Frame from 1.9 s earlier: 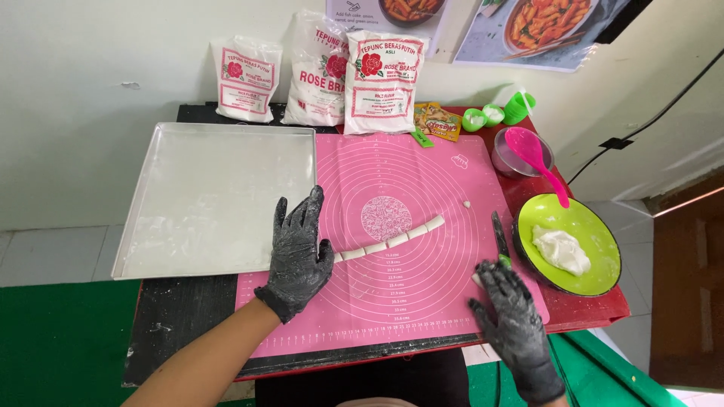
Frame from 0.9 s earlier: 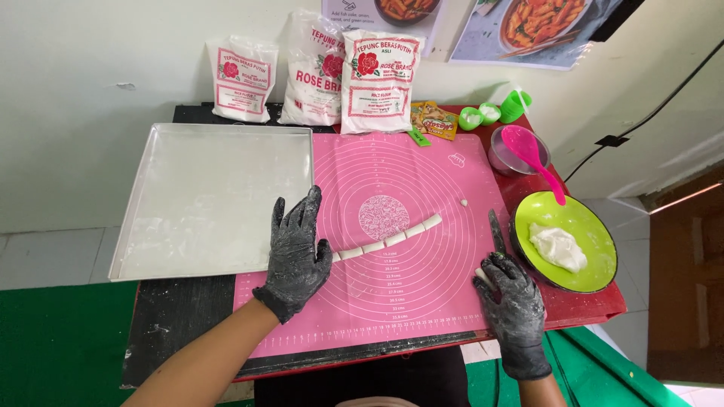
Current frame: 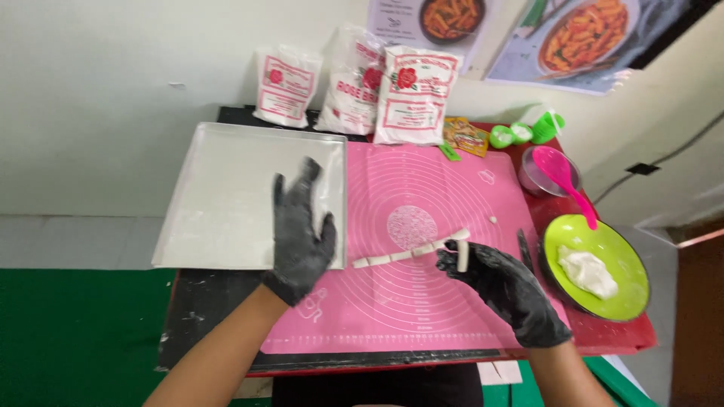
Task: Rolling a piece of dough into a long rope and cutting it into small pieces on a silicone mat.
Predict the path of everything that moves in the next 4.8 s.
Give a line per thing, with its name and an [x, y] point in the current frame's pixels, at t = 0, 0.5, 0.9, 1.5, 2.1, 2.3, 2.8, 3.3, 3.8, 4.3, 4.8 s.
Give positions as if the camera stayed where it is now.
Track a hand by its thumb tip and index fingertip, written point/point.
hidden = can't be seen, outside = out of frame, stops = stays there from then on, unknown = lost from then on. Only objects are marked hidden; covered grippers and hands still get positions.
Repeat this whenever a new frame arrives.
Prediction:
small white dough piece: [463, 256] [335, 222] [320, 229] [313, 243] hidden hidden hidden hidden hidden hidden hidden
left hand: [327, 220]/[315, 166] [223, 165]/[187, 148] [227, 162]/[183, 135] [232, 162]/[188, 134] [238, 162]/[192, 135] [242, 164]/[197, 137] [241, 163]/[199, 139] [243, 166]/[201, 138] stops
right hand: [484, 259]/[459, 246] [338, 221]/[324, 211] [331, 228]/[313, 219] [332, 255]/[314, 238] [335, 264]/[312, 235] [337, 265]/[318, 233] [332, 266]/[314, 232] [328, 270]/[304, 229] [321, 260]/[299, 218] [333, 264]/[306, 225] [330, 258]/[301, 228]

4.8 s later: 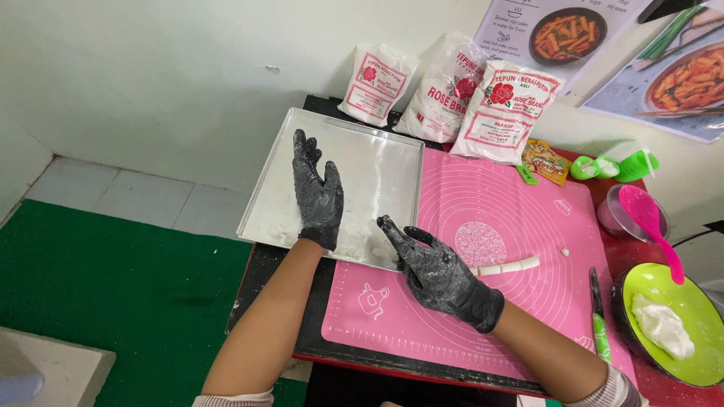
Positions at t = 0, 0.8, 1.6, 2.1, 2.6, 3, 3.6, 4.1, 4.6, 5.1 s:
small white dough piece: [529, 262] [529, 262] [529, 262] [529, 262] [529, 262] [529, 262] [528, 264] [529, 266] [536, 290] [538, 297]
left hand: [329, 164]/[298, 134] [411, 201]/[411, 163] [528, 273]/[524, 266] [532, 306]/[533, 298] [530, 301]/[534, 297] [491, 221]/[504, 222] [463, 204]/[476, 203] [464, 205]/[477, 204] [467, 205]/[479, 204] [469, 210]/[483, 210]
right hand: [400, 267]/[380, 233] [583, 216]/[522, 168] [656, 221]/[633, 176] [611, 202]/[567, 185] [592, 203]/[569, 235] [592, 208]/[585, 190] [549, 273]/[520, 252] [543, 271]/[522, 252] [556, 296]/[542, 278] [549, 325]/[531, 286]

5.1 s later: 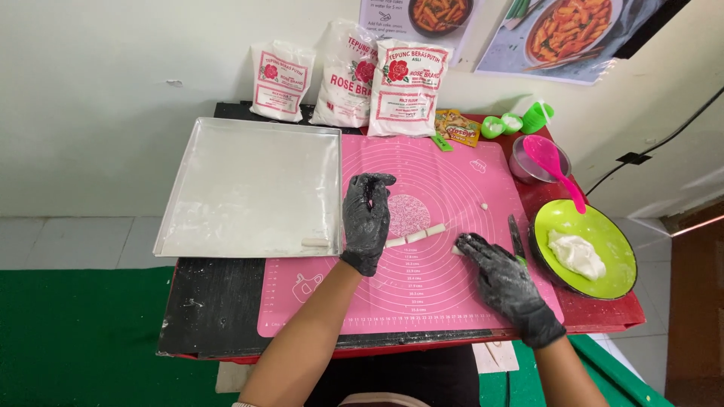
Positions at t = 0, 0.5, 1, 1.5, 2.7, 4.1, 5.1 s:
green-handled knife: [518, 251] [518, 251] [518, 251] [518, 251] [510, 270] [479, 297] [498, 237]
right hand: [478, 274]/[457, 242] [469, 283]/[454, 249] [486, 271]/[473, 232] [468, 284]/[450, 245] [506, 293]/[513, 274] [484, 319]/[484, 296] [481, 267]/[475, 237]

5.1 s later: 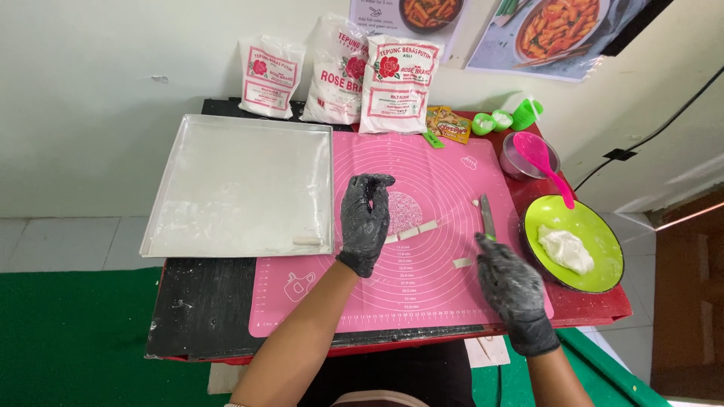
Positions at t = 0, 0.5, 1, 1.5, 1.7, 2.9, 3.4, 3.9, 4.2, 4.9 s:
small white dough piece: [463, 262] [463, 262] [463, 262] [463, 262] [463, 262] [463, 262] [458, 246] [453, 229] [463, 250] [457, 239]
right hand: [473, 264]/[467, 234] [462, 319]/[462, 278] [436, 269]/[446, 230] [458, 330]/[462, 285] [439, 289]/[453, 246] [491, 230]/[478, 206] [443, 292]/[458, 249] [448, 252]/[449, 218] [475, 293]/[472, 253] [454, 263]/[462, 227]

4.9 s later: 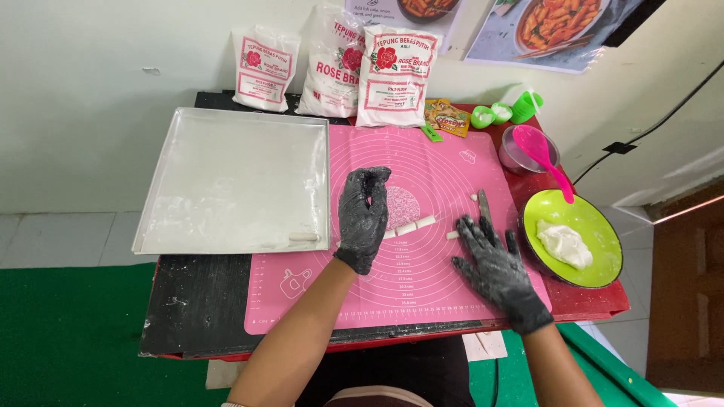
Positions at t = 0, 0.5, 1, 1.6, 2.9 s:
left hand: [377, 178]/[384, 168] [375, 178]/[382, 169] [422, 211]/[432, 200] [411, 205]/[422, 191] [415, 207]/[427, 195]
right hand: [452, 259]/[460, 222] [478, 263]/[495, 238] [489, 253]/[492, 230] [469, 257]/[444, 232] [462, 247]/[443, 227]

